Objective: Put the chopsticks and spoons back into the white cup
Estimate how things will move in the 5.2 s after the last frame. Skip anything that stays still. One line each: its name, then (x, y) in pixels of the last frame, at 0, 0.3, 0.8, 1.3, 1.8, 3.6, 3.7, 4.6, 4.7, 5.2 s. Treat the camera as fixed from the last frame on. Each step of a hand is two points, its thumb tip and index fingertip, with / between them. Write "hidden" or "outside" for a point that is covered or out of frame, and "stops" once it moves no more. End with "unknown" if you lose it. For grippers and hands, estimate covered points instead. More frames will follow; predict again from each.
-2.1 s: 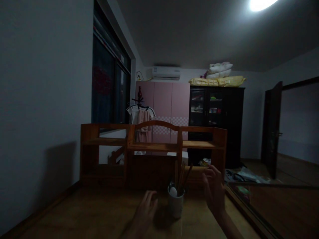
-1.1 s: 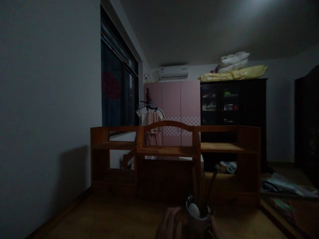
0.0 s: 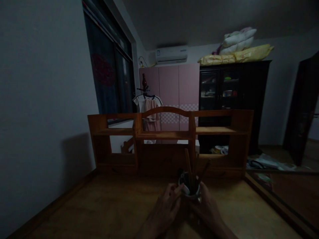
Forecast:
white cup: (190, 189) (191, 187) (189, 188) (188, 189) (183, 195) (185, 193) stops
bundle of wooden chopsticks: (192, 171) (182, 173) (176, 180) (174, 180) (166, 189) (159, 192) (158, 192) (156, 188) (156, 188) (156, 190)
white ceramic spoon: (185, 189) (186, 191) (184, 191) (183, 192) (177, 201) hidden hidden hidden hidden hidden
left hand: (178, 201)/(183, 186) (179, 202)/(183, 186) (181, 204)/(185, 188) (175, 195)/(168, 185) (184, 214)/(172, 178) unknown
right hand: (192, 199)/(195, 180) (192, 196)/(195, 178) (192, 197)/(194, 178) (190, 203)/(193, 180) (190, 210)/(188, 181) (194, 206)/(184, 183) (194, 206)/(184, 183) (195, 205)/(184, 183) stops

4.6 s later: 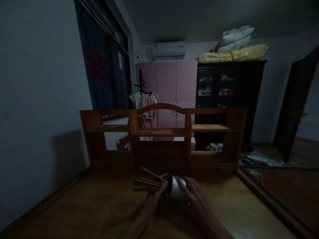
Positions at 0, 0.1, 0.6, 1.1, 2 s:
left hand: (166, 183)/(166, 175) (167, 183)/(167, 175) (167, 184)/(166, 181) unknown

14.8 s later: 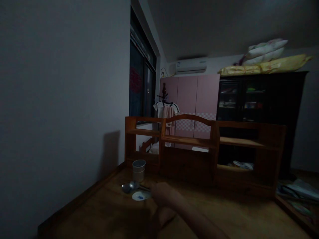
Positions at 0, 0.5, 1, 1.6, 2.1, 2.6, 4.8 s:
bundle of wooden chopsticks: hidden (206, 184) (192, 195) (192, 197) (192, 200) (191, 202) (188, 198)
white ceramic spoon: (141, 196) (215, 181) (203, 194) (202, 195) (202, 196) (200, 196) (198, 195)
long metal spoon: (127, 189) (207, 168) (191, 180) (190, 181) (189, 181) (189, 184) hidden
short metal spoon: (136, 186) hidden hidden hidden hidden hidden (191, 187)
right hand: (156, 197)/(152, 192) (208, 184)/(205, 189) (199, 200)/(200, 209) (200, 202)/(200, 211) (199, 210)/(198, 211) (198, 201)/(193, 210) (197, 198)/(193, 201)

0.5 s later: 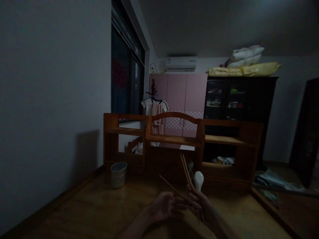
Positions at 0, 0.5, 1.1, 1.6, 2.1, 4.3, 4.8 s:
bundle of wooden chopsticks: (190, 185) (176, 197) (176, 199) (176, 203) (175, 205) (172, 200) (172, 202)
white ceramic spoon: (199, 182) (186, 196) (185, 197) (185, 198) (183, 199) (182, 197) (181, 200)
long metal spoon: (191, 167) (175, 181) (174, 182) (174, 182) (174, 186) hidden hidden
left hand: (174, 197)/(182, 198) (173, 190)/(180, 194) (177, 193)/(180, 197) (176, 195)/(178, 194) (176, 197)/(175, 198) unknown
right hand: (191, 186)/(188, 192) (181, 205)/(183, 214) (182, 206)/(183, 215) (181, 215)/(181, 216) (181, 204)/(175, 215) (180, 202)/(176, 204) (183, 199)/(177, 209)

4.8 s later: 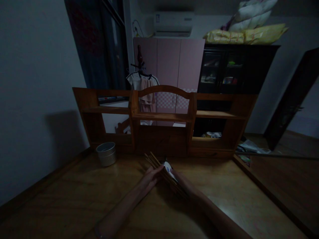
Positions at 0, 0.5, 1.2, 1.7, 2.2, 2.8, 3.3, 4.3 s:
white cup: (106, 154) (106, 154) (106, 154) (106, 154) (106, 154) (134, 152) (155, 150) (191, 175)
bundle of wooden chopsticks: (162, 173) (158, 171) (157, 192) (152, 198) (153, 197) (151, 195) stops
white ceramic spoon: (170, 171) (166, 174) (168, 183) (169, 191) stops
long metal spoon: hidden hidden (162, 206) (162, 203) (159, 197) stops
short metal spoon: (165, 161) (163, 161) (161, 170) (166, 172) (165, 176) stops
left hand: (163, 166)/(163, 165) (162, 167)/(162, 166) (160, 170)/(159, 166) (161, 170)/(157, 172) (156, 171)/(151, 171) unknown
right hand: (171, 170)/(167, 178) (169, 177)/(164, 174) (171, 184)/(172, 190) (169, 188)/(172, 194) (166, 185)/(174, 193) (180, 178)/(185, 189) (174, 177)/(178, 154) (190, 178)/(194, 161)

